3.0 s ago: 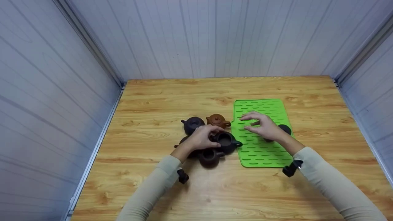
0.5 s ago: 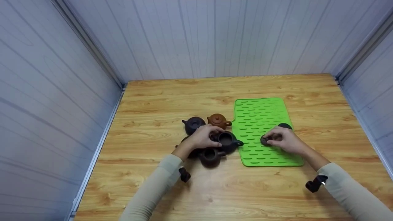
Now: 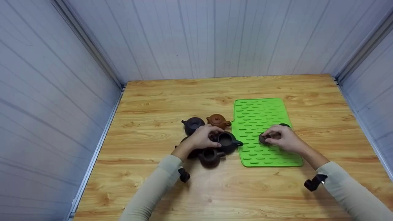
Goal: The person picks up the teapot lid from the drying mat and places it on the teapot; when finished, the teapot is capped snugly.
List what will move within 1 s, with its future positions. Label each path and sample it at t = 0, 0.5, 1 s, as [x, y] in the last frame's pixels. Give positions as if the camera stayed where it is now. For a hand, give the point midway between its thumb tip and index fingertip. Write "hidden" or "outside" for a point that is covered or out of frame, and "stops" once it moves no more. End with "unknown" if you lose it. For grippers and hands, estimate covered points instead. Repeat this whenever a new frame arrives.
dark brown teapot lid: [264, 139] [259, 138] [252, 136]
right hand: [261, 138] [257, 138] [251, 136]

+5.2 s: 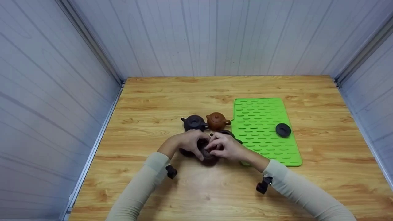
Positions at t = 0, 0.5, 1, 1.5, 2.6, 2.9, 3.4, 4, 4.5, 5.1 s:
left hand: [206, 153] [206, 152] [208, 150] [209, 139] [219, 136] stops
right hand: [206, 151] [206, 151] [210, 150] [216, 154] [242, 145] [248, 142] [260, 136] [275, 128] [280, 127] [282, 128]

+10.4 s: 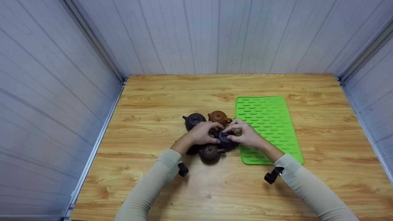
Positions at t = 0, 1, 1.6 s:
left hand: [220, 134] [217, 133] [206, 129]
right hand: [223, 133] [226, 131] [241, 126]

